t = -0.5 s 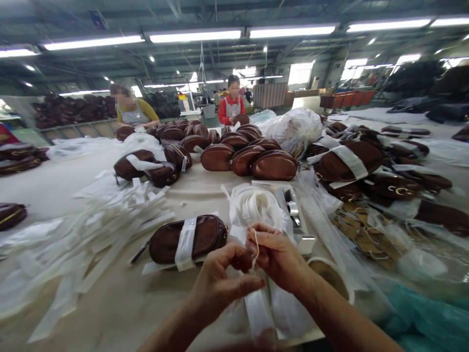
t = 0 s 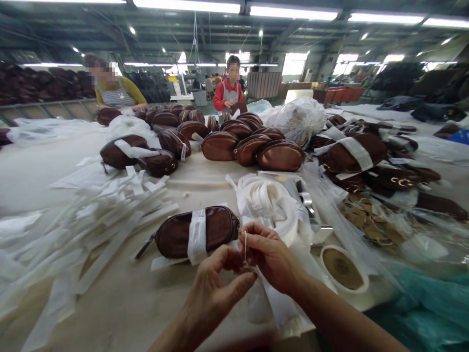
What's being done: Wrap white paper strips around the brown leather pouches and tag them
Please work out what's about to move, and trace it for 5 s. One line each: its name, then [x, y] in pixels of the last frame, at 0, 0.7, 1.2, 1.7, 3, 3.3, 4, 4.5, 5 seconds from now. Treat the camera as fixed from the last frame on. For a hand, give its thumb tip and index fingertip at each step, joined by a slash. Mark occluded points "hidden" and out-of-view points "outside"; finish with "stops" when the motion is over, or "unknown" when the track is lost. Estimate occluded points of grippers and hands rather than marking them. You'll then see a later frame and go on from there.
brown hang tag with string: [246, 269] [196, 262] [183, 273] [170, 285] [178, 242] [178, 239] stops
left hand: [251, 272]/[246, 267] [194, 259]/[196, 275] [182, 270]/[169, 299] [147, 262]/[152, 278] [156, 240]/[162, 235] [155, 247]/[157, 241] [156, 240]/[161, 240] [155, 243]/[159, 242] [153, 243]/[156, 243]
right hand: [241, 236]/[246, 242] [202, 251]/[209, 253] [175, 275]/[163, 260] [152, 263]/[163, 275] [144, 228]/[156, 230] [152, 228]/[159, 231] [156, 227]/[164, 232] [155, 228]/[164, 232] [153, 231]/[163, 235]

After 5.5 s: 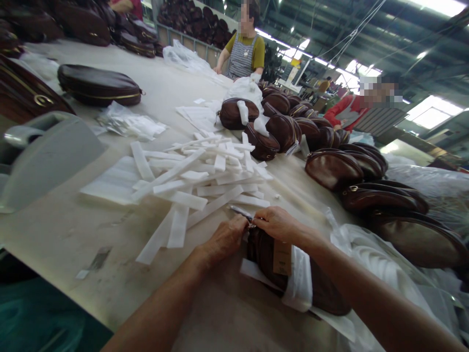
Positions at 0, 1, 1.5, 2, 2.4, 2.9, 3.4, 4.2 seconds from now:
brown hang tag with string: [282, 258] [281, 256] [279, 252] [279, 252] [280, 253] [279, 252] [274, 241] [259, 211]
left hand: [243, 227]/[248, 231] [243, 219]/[245, 223] [237, 210]/[236, 212] [237, 210]/[236, 212] [241, 209]/[236, 211] [244, 214]/[239, 216] [237, 212]/[233, 206] [243, 216]/[236, 191]
right hand: [254, 221]/[256, 230] [256, 221]/[255, 225] [248, 221]/[247, 229] [248, 223]/[248, 231] [248, 222]/[245, 227] [248, 220]/[247, 225] [266, 234]/[251, 225] [261, 220]/[256, 205]

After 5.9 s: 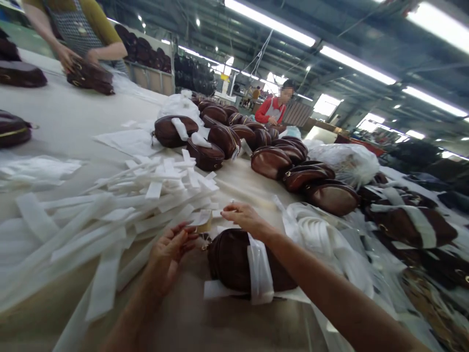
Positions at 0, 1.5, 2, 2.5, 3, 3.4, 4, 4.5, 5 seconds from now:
brown leather pouch: [333, 198] [347, 195] [331, 195] [345, 184] outside [315, 334] [291, 308] [298, 307] [299, 307]
wide white wrapping strip: hidden hidden hidden [334, 161] outside outside outside outside outside
right hand: [220, 216]/[219, 216] [351, 192]/[351, 191] [337, 192]/[340, 189] [376, 186]/[361, 192] [330, 324]/[319, 324] outside [333, 327]/[325, 312] [323, 309]/[322, 283] [329, 319]/[319, 300]

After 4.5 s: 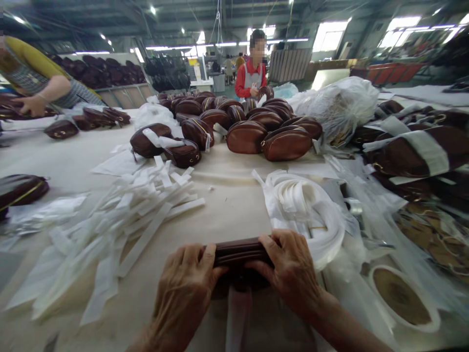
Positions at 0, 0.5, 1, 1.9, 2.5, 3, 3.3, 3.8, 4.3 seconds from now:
brown leather pouch: [240, 262] [240, 263] [209, 271] [197, 270] [202, 276] [199, 276] [197, 277] [205, 273] [204, 272]
white paper strip: hidden hidden hidden [192, 212] [192, 228] [207, 217] [206, 251] [202, 257] [208, 256]
white paper strip: hidden hidden hidden [152, 239] [106, 303] stops
left hand: [221, 260]/[214, 247] [242, 257]/[239, 246] [209, 268]/[209, 259] [206, 269]/[205, 252] [202, 274]/[192, 261] [202, 267]/[160, 255] [203, 266]/[155, 258] [203, 270]/[194, 255] [203, 271]/[195, 259]
right hand: [249, 259]/[258, 239] [245, 266]/[256, 253] [209, 232]/[217, 236] [219, 204]/[219, 209] [235, 229]/[230, 230] [252, 231]/[242, 224] [253, 244]/[241, 238] [254, 255]/[234, 248] [247, 257]/[230, 253]

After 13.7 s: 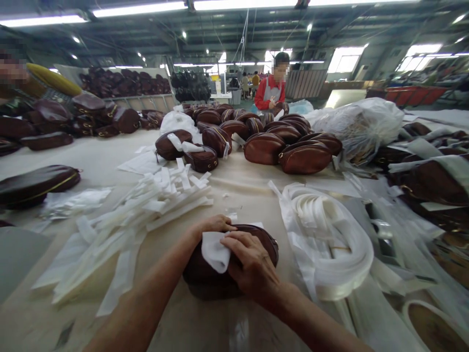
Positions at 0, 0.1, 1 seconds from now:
wide white wrapping strip: [215, 250] [222, 248] [228, 270]
right hand: [228, 260]/[219, 244] [233, 252]/[222, 247] [235, 286]/[217, 267]

